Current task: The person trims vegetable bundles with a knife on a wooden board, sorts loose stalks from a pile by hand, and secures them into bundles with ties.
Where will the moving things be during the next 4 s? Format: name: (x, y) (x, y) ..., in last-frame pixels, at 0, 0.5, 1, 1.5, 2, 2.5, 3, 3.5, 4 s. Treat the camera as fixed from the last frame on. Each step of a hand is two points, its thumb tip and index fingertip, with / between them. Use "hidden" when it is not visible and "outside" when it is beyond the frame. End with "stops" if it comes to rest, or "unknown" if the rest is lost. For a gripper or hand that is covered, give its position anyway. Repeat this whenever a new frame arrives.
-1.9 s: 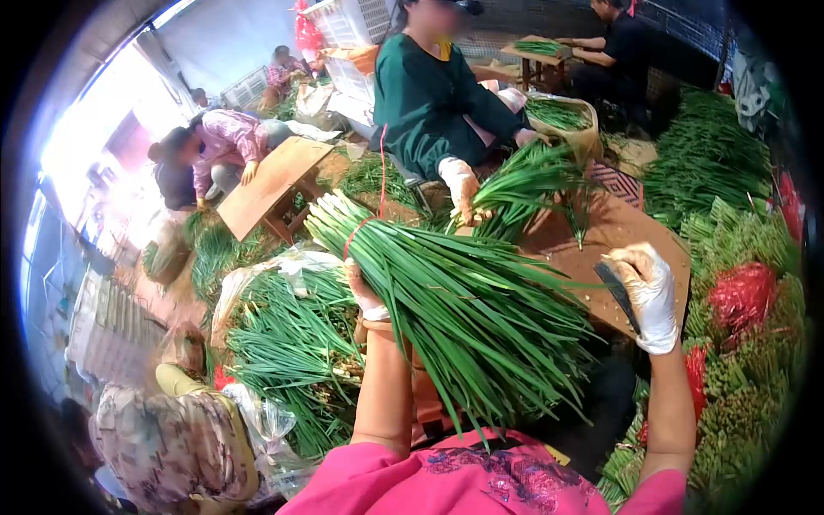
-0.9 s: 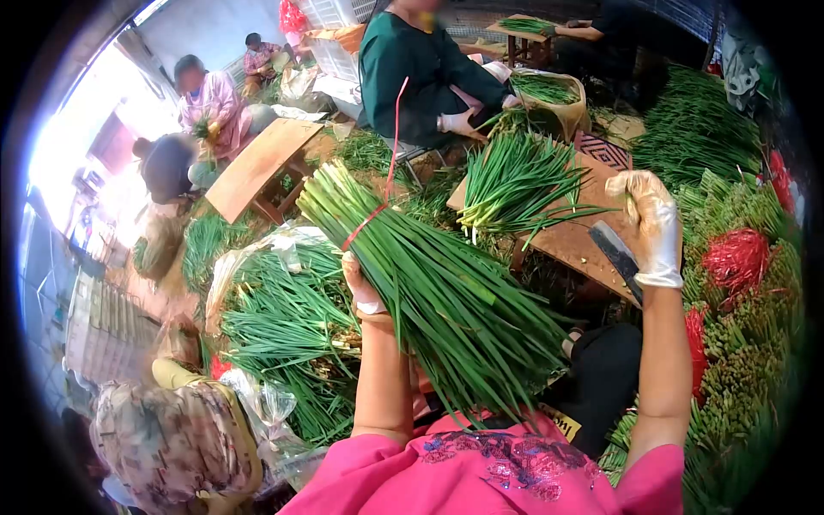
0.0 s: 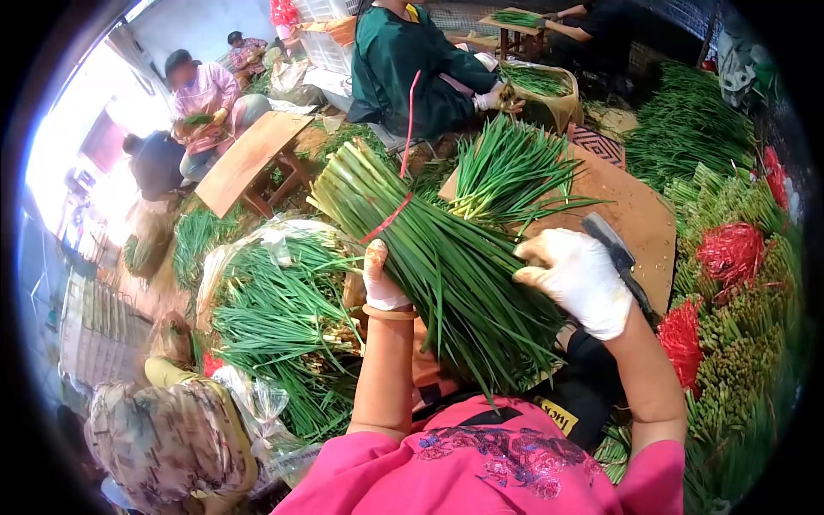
green onion bundle tied with red string: (431, 257) (459, 250) (496, 263) (467, 269) (463, 292) (418, 293) (429, 277) (419, 283) (411, 278)
left hand: (375, 250)/(399, 214) (373, 230)/(397, 212) (417, 226)/(438, 216) (396, 275)/(414, 265) (442, 324)/(435, 261) (401, 298)/(397, 274) (419, 307)/(406, 275) (412, 307)/(400, 276) (393, 299)/(384, 276)
right hand: (527, 269)/(531, 258) (534, 244)/(539, 181) (598, 202)/(598, 201) (485, 314)/(462, 272) (457, 353)/(439, 346) (482, 360)/(475, 319) (437, 295)/(439, 289) (489, 258)/(494, 249) (558, 313)/(550, 308)

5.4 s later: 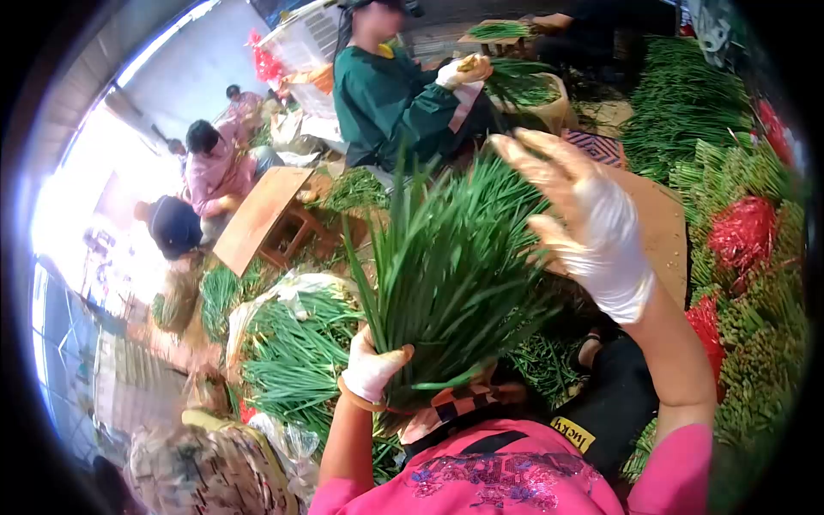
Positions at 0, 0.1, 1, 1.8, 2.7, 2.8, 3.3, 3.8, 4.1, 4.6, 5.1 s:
green onion bundle tied with red string: (438, 290) (467, 296) (585, 151) hidden hidden hidden hidden hidden hidden hidden hidden
loose bunch of untrimmed green onions: hidden hidden hidden hidden hidden (331, 354) (331, 354) (311, 348) (334, 360) (348, 359) (367, 360)
left hand: (411, 348)/(407, 321) (424, 359)/(422, 331) (580, 272)/(554, 191) (437, 239)/(409, 194) (287, 311)/(274, 294) unknown
right hand: (539, 210)/(508, 147) (526, 217)/(502, 205) (593, 234)/(598, 187) unknown

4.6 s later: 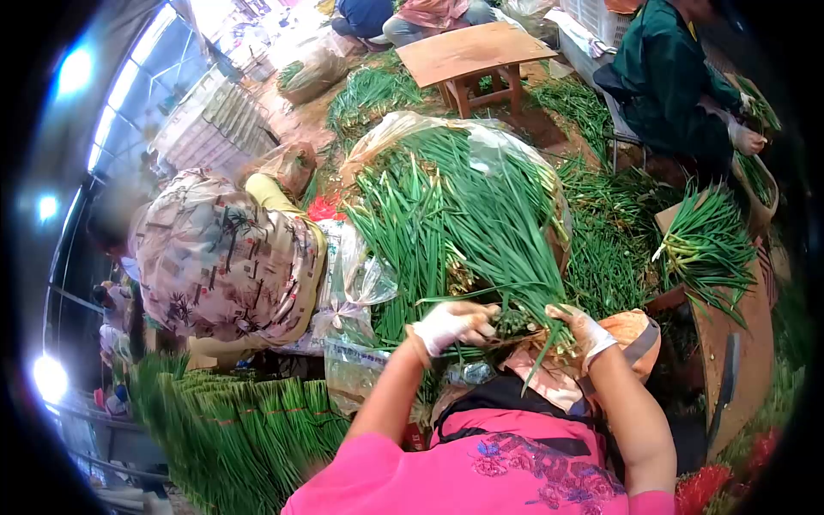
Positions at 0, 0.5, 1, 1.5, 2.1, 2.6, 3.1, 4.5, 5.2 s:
loose bunch of untrimmed green onions: (521, 257) (546, 277) (569, 286) (583, 284) (635, 299) (708, 371) (696, 375) hidden (665, 283)
left hand: (473, 308)/(487, 307) (415, 214)/(418, 188) (481, 207)/(488, 206) (427, 144)/(427, 141) (480, 296)/(493, 300) (564, 331)/(563, 315) (689, 396)/(688, 407) unknown
right hand: (547, 307)/(536, 311) (595, 334)/(579, 335) (622, 355)/(604, 350) (633, 350)/(609, 336) (671, 385)/(655, 364) (681, 410)/(670, 402) (652, 428)/(639, 424) unknown

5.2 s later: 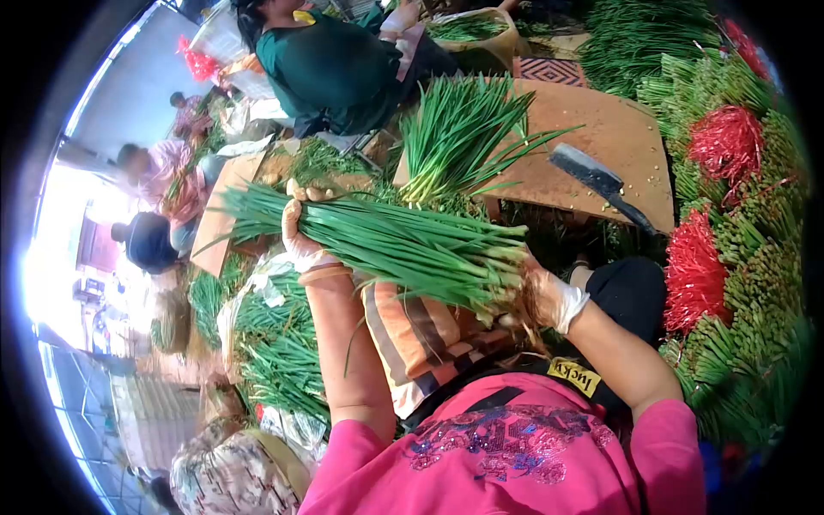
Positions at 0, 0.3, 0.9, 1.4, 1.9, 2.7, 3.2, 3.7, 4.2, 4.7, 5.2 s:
loose bunch of untrimmed green onions: (393, 245) (358, 263) (384, 287) (386, 292) (410, 283) (383, 281) (386, 296) (373, 302) (384, 308) (383, 306) (381, 266)
clump of wilted onion leaves and skins: hidden (577, 265) (557, 227) (544, 267) (547, 262) (577, 296) (564, 280) (587, 264) (524, 287) (505, 290) hidden
left hand: (296, 205)/(299, 190) (282, 243)/(276, 225) (311, 256)/(312, 253) (321, 260)/(324, 260) (325, 268)/(330, 268) (302, 282)/(310, 281) (307, 280)/(317, 272) (297, 277)/(304, 272) (289, 285)/(302, 259) (296, 283)/(307, 272) (300, 277)/(309, 268)
right hand: (518, 250)/(480, 259) (595, 249)/(582, 258) (572, 215)/(562, 217) (535, 293)/(531, 286) (525, 293)/(520, 275) (606, 274)/(585, 284) (536, 283)/(535, 271) (602, 251)/(588, 253) (515, 287)/(512, 281) (512, 262)/(499, 250) (468, 314)/(460, 292)

